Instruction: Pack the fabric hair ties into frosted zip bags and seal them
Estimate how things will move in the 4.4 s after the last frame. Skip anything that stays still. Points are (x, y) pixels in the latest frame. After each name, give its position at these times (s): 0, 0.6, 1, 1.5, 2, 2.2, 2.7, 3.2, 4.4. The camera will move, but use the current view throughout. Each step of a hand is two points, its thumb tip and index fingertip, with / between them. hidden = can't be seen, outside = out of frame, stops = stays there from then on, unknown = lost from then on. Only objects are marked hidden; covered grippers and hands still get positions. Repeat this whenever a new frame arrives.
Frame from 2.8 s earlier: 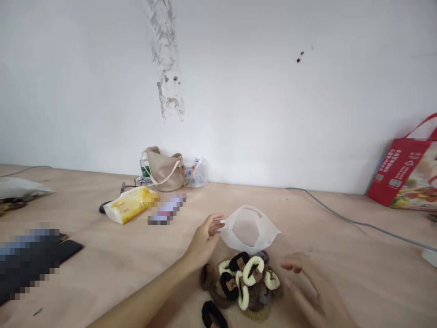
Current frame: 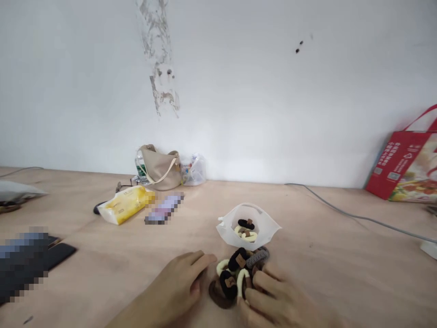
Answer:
cream hair tie: (242, 282) (253, 255) (252, 236) hidden hidden hidden hidden hidden hidden
black hair tie: (228, 283) (228, 283) (238, 255) (248, 226) (244, 222) (244, 222) hidden hidden hidden
black hair tie: (238, 259) (238, 259) (238, 259) (234, 264) (251, 225) (251, 225) (251, 225) hidden hidden
brown hair tie: (203, 272) (248, 227) (248, 227) hidden hidden hidden hidden hidden hidden
brown hair tie: (220, 294) (220, 294) (220, 294) (220, 294) (210, 303) (215, 300) (252, 235) hidden hidden
gray hair tie: hidden hidden hidden hidden (271, 273) (271, 273) (278, 285) (253, 222) hidden
left hand: (190, 280)/(217, 266) (235, 246)/(247, 250) (243, 304)/(242, 306) (239, 228)/(257, 225) (209, 309)/(217, 306) (200, 308)/(219, 306) (239, 246)/(253, 246) (219, 269)/(237, 266) (228, 275)/(234, 281)
right hand: (246, 303)/(238, 302) (261, 271)/(252, 276) (242, 268)/(242, 272) (241, 271)/(241, 270) (258, 234)/(253, 240) (265, 236)/(257, 241) (278, 295)/(263, 282) (259, 222)/(250, 215) (277, 259)/(265, 264)

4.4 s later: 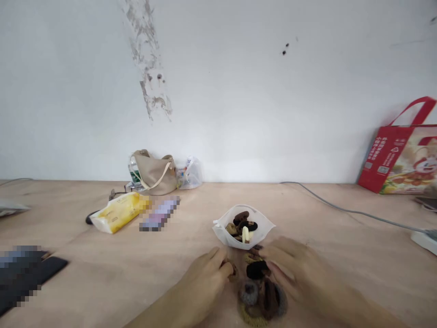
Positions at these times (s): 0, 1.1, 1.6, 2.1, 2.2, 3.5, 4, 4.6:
black hair tie: (257, 270) (257, 270) (257, 270) (257, 270) (257, 270) (267, 275) hidden hidden
brown hair tie: (270, 299) (270, 299) (281, 318) (251, 230) (240, 223) hidden hidden hidden
gray hair tie: (249, 292) (252, 292) (247, 303) hidden hidden hidden hidden hidden
olive hair tie: (253, 316) hidden hidden (247, 310) (244, 303) (241, 228) (241, 228) hidden
left hand: (224, 280)/(231, 284) (251, 305)/(248, 301) (256, 305)/(248, 300) outside (241, 320)/(240, 316) (275, 305)/(274, 296) (234, 241)/(239, 236) (214, 238)/(222, 242)
right hand: (272, 260)/(260, 265) (279, 280)/(264, 285) (282, 307)/(292, 325) (272, 287)/(277, 292) (263, 253)/(263, 263) (270, 255)/(263, 265) (270, 266)/(257, 268) (280, 235)/(267, 235)

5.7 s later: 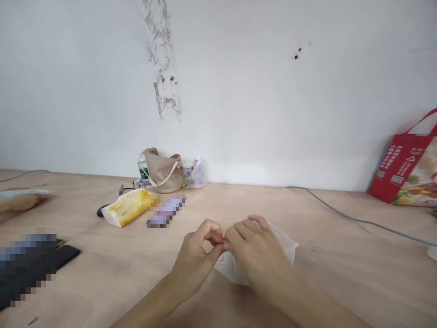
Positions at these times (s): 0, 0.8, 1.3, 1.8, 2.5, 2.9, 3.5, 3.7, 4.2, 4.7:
frosted zip bag: (256, 253) (255, 260) (256, 276) (258, 274) (250, 249) (246, 241) (247, 237) (245, 239) (252, 237) (252, 232)
bunch of fabric hair ties: hidden (252, 258) (259, 276) (260, 273) (251, 244) (243, 240) (242, 235) (242, 235) (246, 232) (247, 228)
left hand: (225, 245)/(222, 245) (257, 263)/(260, 242) (269, 308)/(265, 248) (270, 324)/(264, 248) (244, 261)/(258, 262) (266, 280)/(263, 281) (242, 244)/(242, 253) (259, 265)/(255, 262) (237, 240)/(239, 245) (224, 229)/(222, 234)
right hand: (230, 242)/(226, 249) (268, 267)/(256, 256) (261, 281)/(257, 244) (260, 281)/(257, 246) (279, 263)/(268, 249) (272, 274)/(265, 282) (277, 256)/(275, 263) (273, 266)/(271, 276) (282, 250)/(280, 259) (289, 242)/(287, 251)

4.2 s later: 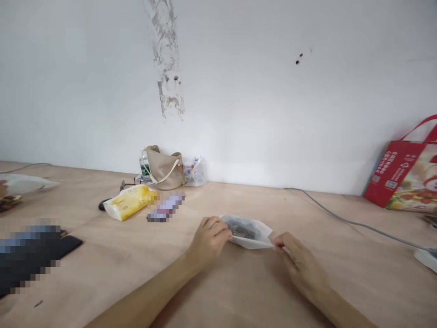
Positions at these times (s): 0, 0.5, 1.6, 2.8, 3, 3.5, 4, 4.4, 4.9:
frosted zip bag: (247, 232) (248, 228) (249, 246) (242, 248) (246, 249) (249, 240) (252, 256) (254, 259) (254, 262)
bunch of fabric hair ties: (242, 229) (244, 226) (245, 250) (247, 257) (248, 258) (248, 249) (245, 260) (248, 268) (251, 273)
left hand: (234, 236)/(235, 241) (221, 226)/(220, 230) (233, 226)/(234, 233) (231, 246)/(218, 259) (232, 242)/(224, 251) (234, 250)/(230, 231) (224, 280)/(231, 241) (236, 301)/(243, 238) (247, 312)/(255, 253)
right hand: (276, 248)/(274, 256) (283, 241)/(281, 248) (238, 297)/(233, 273) (271, 243)/(265, 242) (270, 242)/(268, 255) (267, 252)/(270, 259) (272, 273)/(266, 262) (262, 286)/(250, 252) (254, 287)/(248, 257)

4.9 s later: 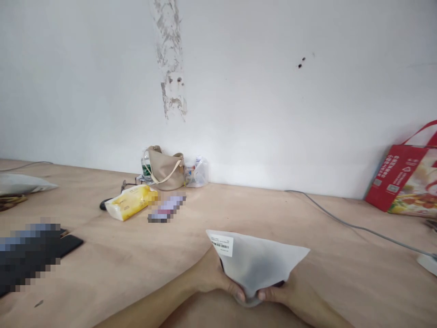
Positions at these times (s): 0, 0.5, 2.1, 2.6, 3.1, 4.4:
frosted zip bag: (256, 264) (254, 258) (252, 257) (255, 253) (254, 252) (267, 228)
left hand: (249, 315)/(257, 255) (246, 298)/(247, 240) (246, 288)/(246, 240) (248, 295)/(249, 238) (249, 292)/(249, 242) (249, 300)/(245, 239)
right hand: (257, 290)/(250, 259) (275, 256)/(272, 235) (278, 247)/(269, 240) (282, 246)/(275, 237) (281, 246)/(273, 240) (291, 239)/(283, 229)

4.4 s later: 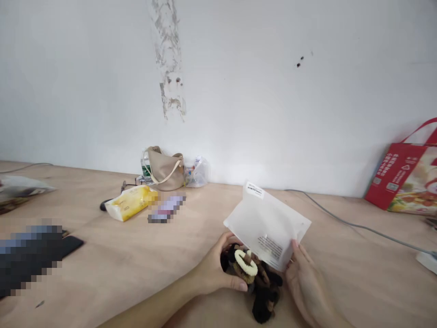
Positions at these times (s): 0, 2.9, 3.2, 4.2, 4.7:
frosted zip bag: (267, 227) (260, 241) (260, 237) (247, 253) (247, 248)
bunch of fabric hair ties: (253, 278) (262, 304) stops
left hand: (249, 299)/(245, 239) (236, 249)/(246, 249) (230, 242)/(243, 235) (221, 268)/(246, 241) (226, 259)/(241, 234)
right hand: (290, 238)/(283, 228) (277, 236)/(275, 235) (289, 228)/(285, 228) (268, 246)/(258, 239) (265, 241)/(262, 238)

